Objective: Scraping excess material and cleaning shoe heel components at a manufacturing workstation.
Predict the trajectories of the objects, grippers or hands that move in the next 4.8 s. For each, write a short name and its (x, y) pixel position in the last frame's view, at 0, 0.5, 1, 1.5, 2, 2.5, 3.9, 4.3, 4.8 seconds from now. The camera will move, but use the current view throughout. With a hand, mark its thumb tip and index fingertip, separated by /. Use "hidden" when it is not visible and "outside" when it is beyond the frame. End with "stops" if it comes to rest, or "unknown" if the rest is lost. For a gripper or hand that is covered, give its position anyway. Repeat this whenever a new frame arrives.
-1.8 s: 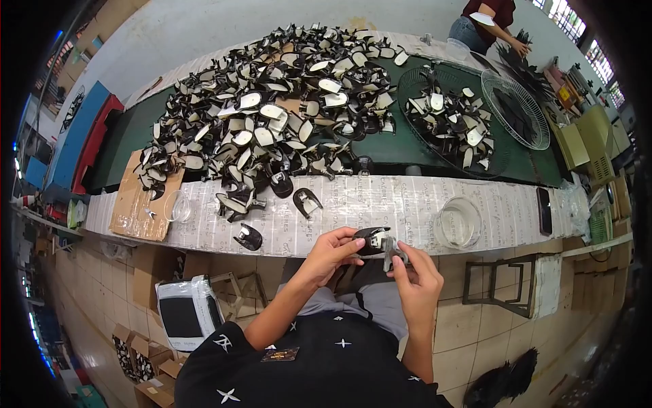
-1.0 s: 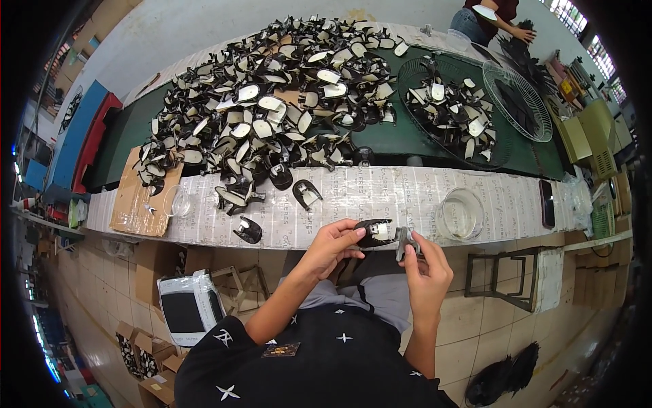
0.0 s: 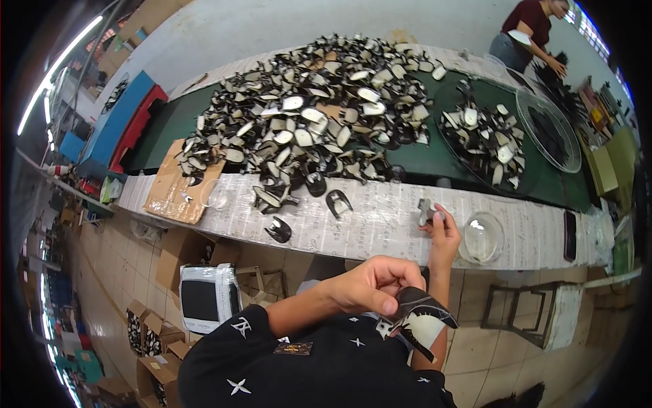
gray metal scraper tool: (426, 211) (421, 213) (421, 213) (416, 219) (413, 211) (419, 211) (418, 261) (411, 266) (418, 274)
black and cream shoe heel: (418, 318) (435, 333) (419, 323) (486, 198) hidden hidden hidden hidden hidden
black and cream shoe heel: hidden hidden hidden hidden hidden (380, 155) (401, 249) (402, 256) (404, 258)
left hand: (390, 307)/(419, 294) (407, 326)/(426, 318) (408, 311)/(434, 309) (463, 204)/(467, 182) (387, 177)/(375, 149) (381, 148)/(379, 143) (390, 250)/(399, 247) (393, 255)/(403, 256) (396, 256)/(404, 256)
right hand: (437, 214)/(435, 204) (432, 215)/(430, 206) (431, 215)/(429, 205) (421, 213)/(420, 206) (421, 214)/(422, 204) (427, 214)/(426, 205) (422, 270)/(427, 255) (412, 278)/(417, 262) (429, 279)/(429, 263)

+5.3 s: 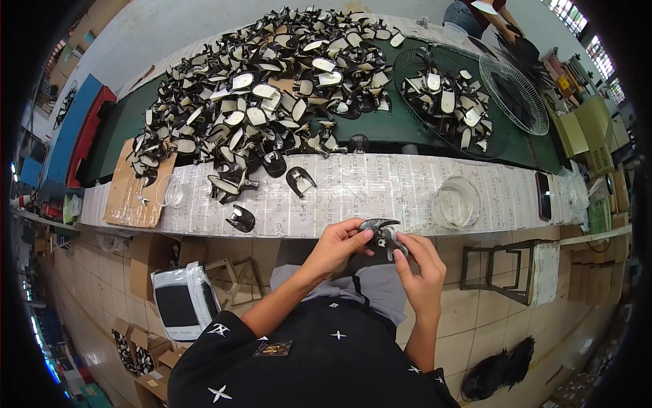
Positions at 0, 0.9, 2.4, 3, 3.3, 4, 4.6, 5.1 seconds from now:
gray metal scraper tool: (392, 242) (409, 237) (389, 239) (394, 240) (405, 239) (394, 241) (421, 225) (381, 175)
black and cream shoe heel: (378, 231) (381, 231) (376, 227) (376, 227) (374, 227) (381, 232) (380, 235) (340, 246)
left hand: (368, 231)/(378, 230) (367, 228)/(377, 228) (364, 220)/(373, 225) (363, 220)/(373, 224) (362, 219)/(372, 224) (373, 236)/(378, 233) (366, 230)/(374, 233) (328, 239)/(355, 231)
right hand: (398, 252)/(401, 235) (415, 244)/(421, 228) (395, 247)/(401, 231) (400, 249)/(407, 232) (410, 248)/(417, 233) (402, 251)/(404, 234) (432, 232)/(435, 219) (392, 174)/(388, 167)

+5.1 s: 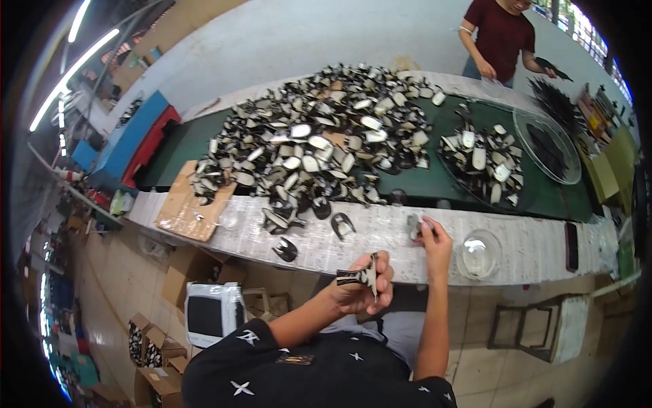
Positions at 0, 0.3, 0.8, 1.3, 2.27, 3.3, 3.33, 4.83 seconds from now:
gray metal scraper tool: (415, 226) (412, 228) (407, 231) (410, 228) (418, 231) (401, 289) stops
black and cream shoe heel: (363, 276) (434, 235) hidden hidden hidden hidden hidden hidden
black and cream shoe heel: hidden hidden hidden hidden (370, 267) (393, 282) stops
left hand: (353, 269)/(378, 267) (414, 235)/(440, 220) (368, 153)/(351, 129) (335, 185)/(337, 178) (366, 256)/(379, 255) (383, 284)/(390, 285) (384, 283)/(391, 285) (387, 287)/(390, 289)
right hand: (424, 226)/(422, 219) (420, 229)/(418, 223) (411, 231)/(413, 223) (415, 227)/(416, 219) (432, 227)/(428, 220) (405, 302)/(409, 289) stops

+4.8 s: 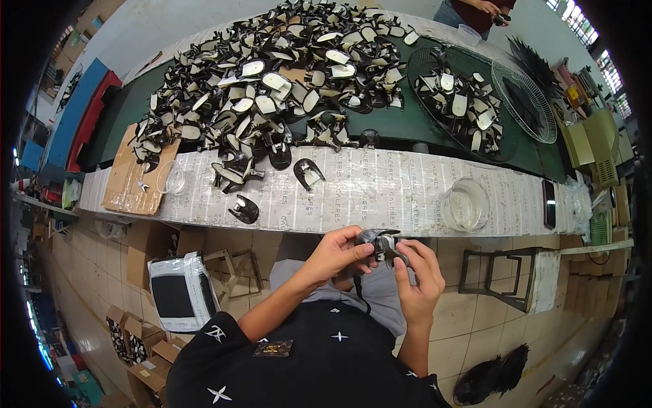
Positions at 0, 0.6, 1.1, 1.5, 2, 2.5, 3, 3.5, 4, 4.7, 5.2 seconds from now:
gray metal scraper tool: (390, 248) (409, 245) (400, 253) (386, 253) (408, 249) (400, 250) (397, 247) (407, 249) (402, 248) (391, 250) (408, 189)
black and cream shoe heel: (377, 242) (380, 240) (374, 238) (371, 237) (370, 234) (370, 236) (373, 236) (373, 236) (373, 235) (374, 239) (366, 252)
left hand: (370, 245)/(372, 246) (366, 242)/(369, 244) (360, 232)/(371, 236) (363, 235)/(370, 238) (357, 227)/(369, 232) (359, 228)/(369, 234) (361, 228)/(371, 234) (363, 230)/(371, 235) (363, 229)/(371, 234) (367, 234)/(373, 240) (357, 247)/(382, 246)
right hand: (396, 260)/(402, 246) (413, 253)/(420, 240) (408, 259)/(414, 244) (394, 258)/(400, 243) (413, 258)/(419, 244) (406, 256)/(412, 242) (406, 254)/(411, 240) (412, 256)/(418, 242) (405, 256)/(411, 243) (408, 250)/(405, 239) (428, 192)/(424, 181)

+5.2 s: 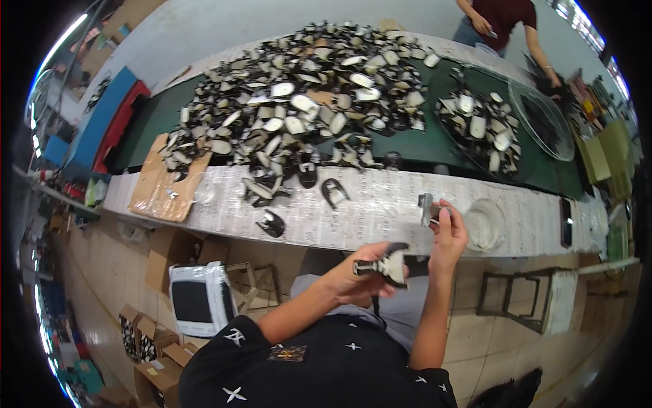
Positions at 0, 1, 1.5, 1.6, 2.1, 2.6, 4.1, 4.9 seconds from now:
gray metal scraper tool: (428, 209) (408, 206) (402, 130) (403, 104) (402, 121) (418, 124) (412, 111) (421, 273)
black and cream shoe heel: hidden hidden hidden hidden hidden hidden (347, 134) (399, 205)
left hand: (376, 261)/(400, 262) (354, 101)/(335, 79) (308, 135)/(293, 121) (308, 135)/(297, 124) (366, 32)/(357, 31) (380, 59)/(368, 56) (343, 132)/(351, 125) (396, 219)/(402, 207)
right hand: (447, 212)/(443, 202) (422, 205)/(418, 198) (420, 128)/(410, 121) (420, 106)/(410, 100) (415, 115)/(405, 111) (429, 117)/(420, 112) (424, 109)/(417, 103) (436, 274)/(435, 263)

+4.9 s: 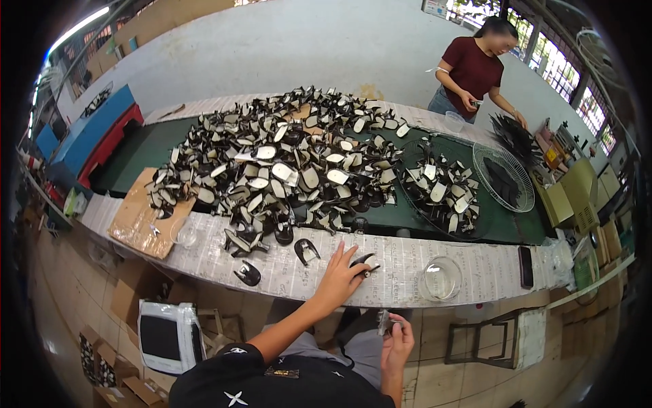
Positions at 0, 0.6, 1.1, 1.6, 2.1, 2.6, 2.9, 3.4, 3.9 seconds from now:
gray metal scraper tool: (384, 322) (383, 306) (366, 304) (372, 307) (381, 306) (378, 304) (387, 302) stops
black and cream shoe heel: (364, 264) (349, 291) (357, 297) (361, 297) (361, 298) (363, 303) stops
left hand: (362, 276)/(367, 266) (343, 294)/(348, 284) (348, 297)/(353, 296) (353, 296)/(358, 296) (353, 299)/(356, 298) (356, 304)/(356, 302) stops
right hand: (398, 323)/(397, 314) (390, 314)/(394, 301) (371, 314)/(374, 300) (382, 311)/(382, 299) (390, 311)/(393, 299) (382, 311)/(384, 298) (386, 311)/(389, 298) (393, 313)/(398, 299) (388, 309)/(393, 297)

